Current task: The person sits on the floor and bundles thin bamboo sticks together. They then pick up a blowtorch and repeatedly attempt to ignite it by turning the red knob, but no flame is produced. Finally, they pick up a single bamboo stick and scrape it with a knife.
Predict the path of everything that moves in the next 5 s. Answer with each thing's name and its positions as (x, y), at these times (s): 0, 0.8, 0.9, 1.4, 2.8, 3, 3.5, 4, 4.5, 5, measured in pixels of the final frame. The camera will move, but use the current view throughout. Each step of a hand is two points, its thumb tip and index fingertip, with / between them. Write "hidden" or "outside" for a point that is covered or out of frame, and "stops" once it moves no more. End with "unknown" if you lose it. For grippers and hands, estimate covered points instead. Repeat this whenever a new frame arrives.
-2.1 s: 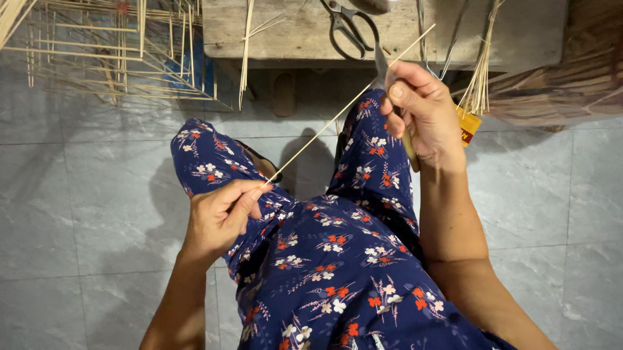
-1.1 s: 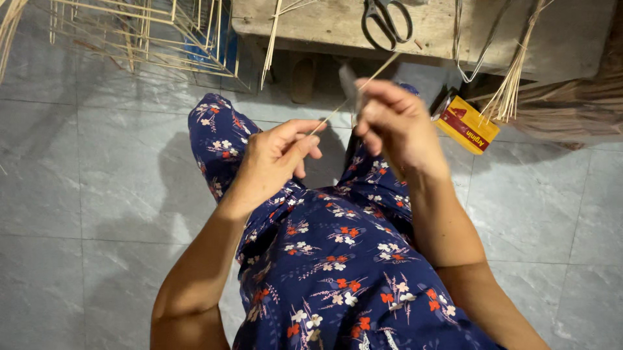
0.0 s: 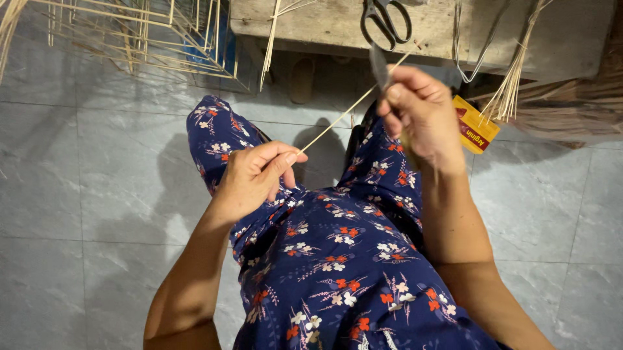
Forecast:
small knife with wooden handle: (394, 103) (351, 128) (345, 133) (412, 98) (428, 99) (431, 101) (504, 105) (445, 98) (355, 130) (416, 96)
long thin bamboo stick: (385, 80) (381, 55) (377, 60) (399, 64) (422, 63) (414, 64) (456, 57) (471, 39) (392, 61) (399, 71)
left hand: (292, 155)/(304, 159) (302, 140)/(309, 132) (302, 139)/(308, 133) (291, 147)/(296, 141) (206, 130)/(209, 132) (183, 136)/(185, 141) (119, 160)/(96, 139) (297, 138)/(307, 123) (301, 146)/(309, 134) (275, 165)/(282, 154)
right hand: (394, 87)/(384, 72) (344, 122)/(331, 103) (340, 125)/(329, 106) (412, 72)/(406, 56) (431, 84)/(425, 63) (438, 83)/(434, 59) (520, 69)/(528, 42) (446, 76)/(442, 51) (351, 117)/(339, 103) (416, 71)/(409, 60)

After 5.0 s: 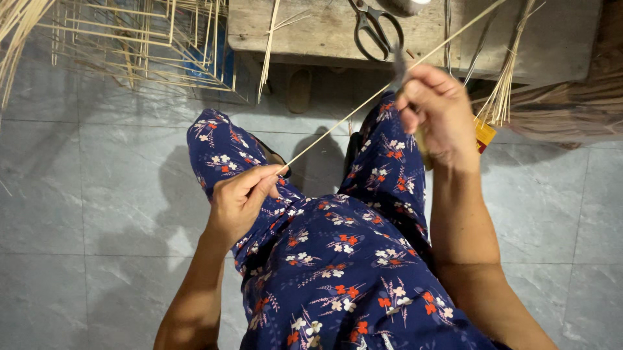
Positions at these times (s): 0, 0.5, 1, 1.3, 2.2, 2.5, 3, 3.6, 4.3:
small knife with wooden handle: (412, 105) (347, 151) (363, 128) (367, 122) (363, 129) (390, 107) (339, 149) (346, 136) (380, 116)
long thin bamboo stick: (394, 82) (374, 67) (374, 75) (371, 77) (368, 85) (375, 85) (405, 72) (363, 69) (392, 68)
left hand: (275, 175)/(282, 164) (290, 162)/(298, 146) (288, 163)/(294, 145) (286, 163)/(292, 145) (292, 175)/(307, 169) (288, 179)/(302, 176) (303, 157)/(306, 143) (303, 152)/(308, 142) (305, 159)/(310, 150)
right hand: (410, 81)/(403, 70) (339, 142)/(326, 122) (356, 118)/(344, 98) (364, 105)/(356, 90) (357, 116)/(345, 106) (384, 89)/(375, 76) (334, 138)/(320, 119) (342, 125)/(333, 112) (370, 108)/(361, 91)

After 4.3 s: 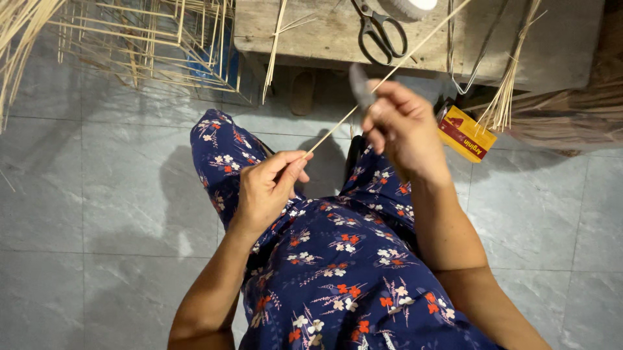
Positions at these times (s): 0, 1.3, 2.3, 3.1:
small knife with wooden handle: (379, 119) (359, 124) (331, 153) (353, 124)
long thin bamboo stick: (391, 72) (376, 73) (383, 70) (377, 68)
right hand: (369, 111)/(360, 94) (354, 114)/(346, 101) (322, 147)/(312, 132) (352, 113)/(344, 102)

